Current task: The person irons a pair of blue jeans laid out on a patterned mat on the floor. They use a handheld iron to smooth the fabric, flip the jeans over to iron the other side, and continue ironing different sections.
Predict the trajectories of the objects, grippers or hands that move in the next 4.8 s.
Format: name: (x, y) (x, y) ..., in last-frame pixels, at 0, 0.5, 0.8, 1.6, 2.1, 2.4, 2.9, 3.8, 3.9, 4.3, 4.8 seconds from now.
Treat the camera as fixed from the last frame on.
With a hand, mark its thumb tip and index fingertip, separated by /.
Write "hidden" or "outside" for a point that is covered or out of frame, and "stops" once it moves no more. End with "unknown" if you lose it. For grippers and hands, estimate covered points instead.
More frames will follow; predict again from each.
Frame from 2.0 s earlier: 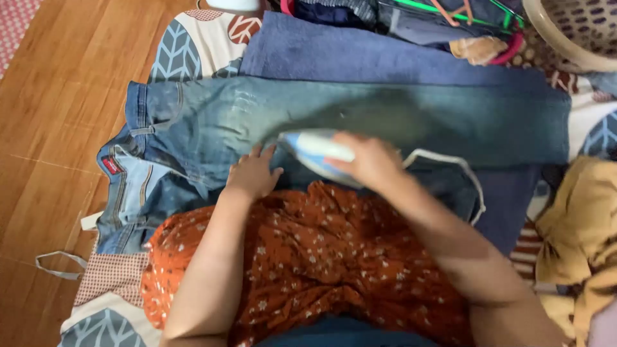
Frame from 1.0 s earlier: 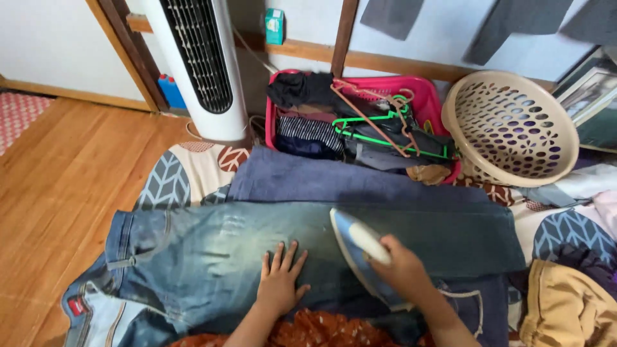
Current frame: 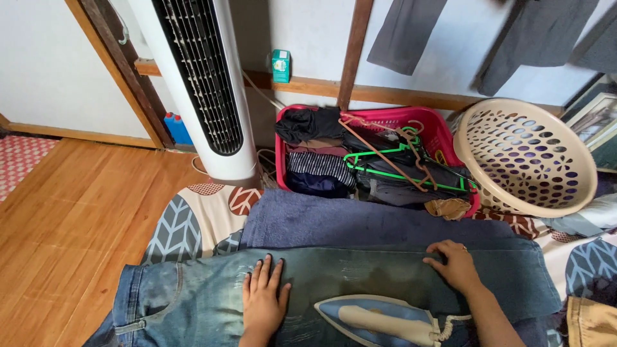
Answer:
blue and white clothes iron: (380, 320) (380, 320) (372, 319) (361, 299) (389, 286) (390, 282) (384, 282) (377, 290) (377, 289) (379, 282) (378, 277)
left hand: (288, 285)/(280, 261) (291, 285)/(279, 259) (300, 286)/(301, 264) (296, 291)/(291, 268) (323, 309)/(313, 273) (328, 319)/(316, 278) stops
right hand: (425, 261)/(427, 252) (424, 251)/(424, 235) outside/(366, 313) (362, 295)/(354, 266) (391, 288)/(384, 252) (389, 281)/(389, 249) (388, 281)/(385, 251) (383, 296)/(368, 266) (383, 296)/(371, 263) (382, 285)/(377, 254) (382, 282)/(378, 248)

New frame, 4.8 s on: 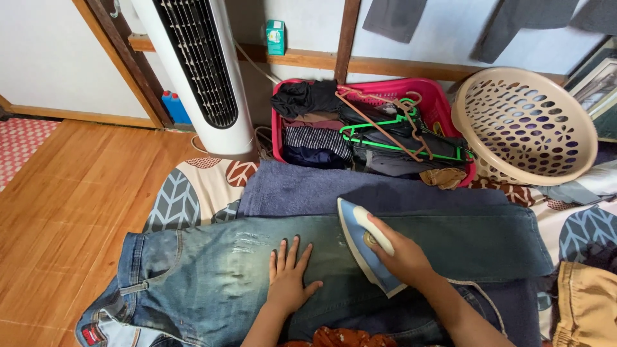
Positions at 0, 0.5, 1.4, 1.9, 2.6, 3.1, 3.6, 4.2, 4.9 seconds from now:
blue and white clothes iron: (371, 246) (369, 246) (364, 251) (362, 252) (370, 248) (427, 257) (402, 255) (402, 255) (411, 257)
right hand: (373, 246)/(370, 214) (370, 245)/(367, 215) (366, 252)/(359, 222) (365, 254)/(356, 224) (377, 247)/(371, 215) (425, 251)/(423, 219) (403, 250)/(398, 218) (404, 247)/(397, 215) (411, 249)/(405, 218)

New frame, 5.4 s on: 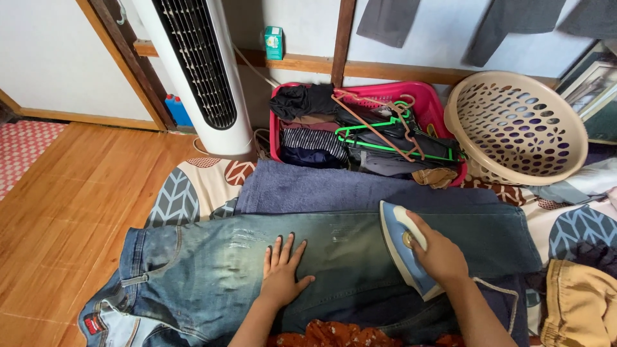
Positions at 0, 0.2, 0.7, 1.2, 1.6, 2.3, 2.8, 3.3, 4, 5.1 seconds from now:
blue and white clothes iron: (409, 249) (418, 255) (414, 247) (414, 247) (414, 246) (414, 247) (429, 244) (431, 245) (434, 246) (425, 254)
left hand: (313, 276)/(304, 241) (312, 277)/(304, 241) (313, 277)/(304, 242) (313, 277)/(304, 241) (313, 277)/(304, 241) (313, 278)/(304, 242) (313, 277)/(304, 242) (313, 278)/(303, 242) (314, 298)/(309, 267) (317, 306)/(307, 273)
right hand: (412, 240)/(407, 211) (420, 246)/(415, 215) (416, 239)/(413, 210) (415, 241)/(414, 209) (414, 239)/(413, 210) (414, 241)/(414, 211) (431, 235)/(431, 206) (432, 236)/(432, 208) (435, 246)/(450, 219) (434, 248)/(430, 217)

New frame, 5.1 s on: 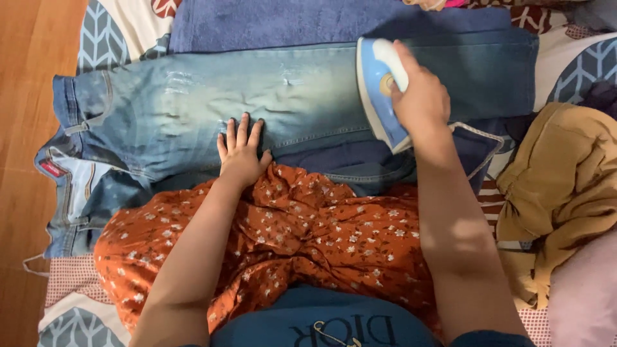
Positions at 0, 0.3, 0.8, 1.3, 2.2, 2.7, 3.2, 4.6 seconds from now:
blue and white clothes iron: (385, 92) (393, 103) (415, 101) (415, 81) (411, 76) (410, 77) (411, 80) (337, 84)
left hand: (269, 152)/(260, 121) (268, 153)/(260, 122) (269, 149)/(261, 120) (291, 151)/(284, 116) (302, 159)/(311, 132) stops
right hand: (396, 84)/(397, 42) (396, 98)/(398, 56) (417, 87)/(433, 49) (423, 64)/(442, 26) (411, 59)/(435, 26) (409, 60)/(436, 27) (411, 61)/(438, 28) (334, 81)/(357, 48)

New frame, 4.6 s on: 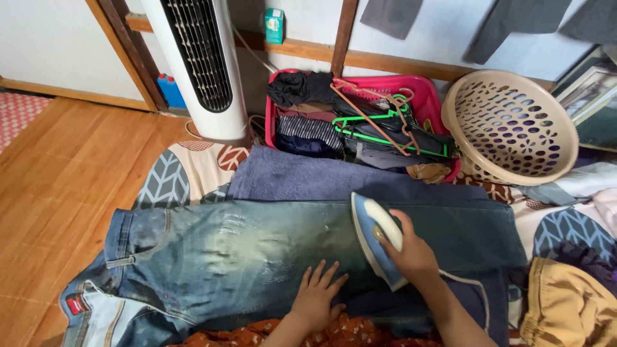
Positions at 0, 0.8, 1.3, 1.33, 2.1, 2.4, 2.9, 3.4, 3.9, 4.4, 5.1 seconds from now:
blue and white clothes iron: (379, 239) (375, 237) (376, 252) (374, 250) (369, 248) (362, 254) (357, 256) (357, 260) (382, 244) (381, 257) (380, 257)
left hand: (345, 305)/(347, 276) (347, 305)/(348, 275) (346, 310)/(351, 285) (345, 310)/(350, 285) (342, 323)/(352, 295) stops
right hand: (378, 238)/(392, 213) (376, 236)/(379, 208) (376, 248)/(378, 221) (374, 245)/(377, 219) (370, 247)/(370, 215) (367, 253)/(362, 222) (360, 255)/(354, 225) (361, 261)/(348, 231) (389, 240)/(384, 209) (383, 254)/(376, 223) (381, 255)/(375, 224)

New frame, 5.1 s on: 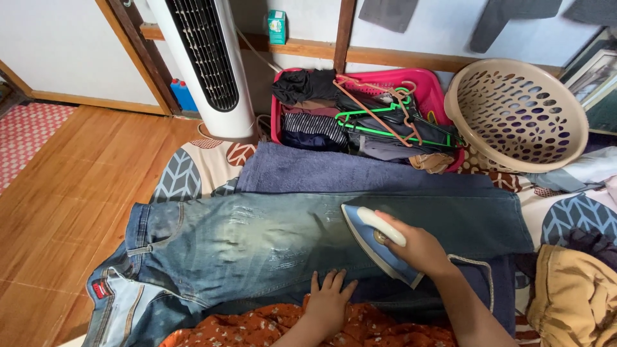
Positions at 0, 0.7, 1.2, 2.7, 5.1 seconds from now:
blue and white clothes iron: (382, 243) (381, 243) (379, 241) (543, 336) (513, 292)
left hand: (348, 307)/(356, 282) (349, 308)/(357, 282) (349, 308)/(356, 282) (245, 229)/(243, 207) unknown
right hand: (382, 240)/(376, 211) (383, 239)/(378, 210) (382, 237)/(378, 208) (549, 330)/(562, 298) unknown

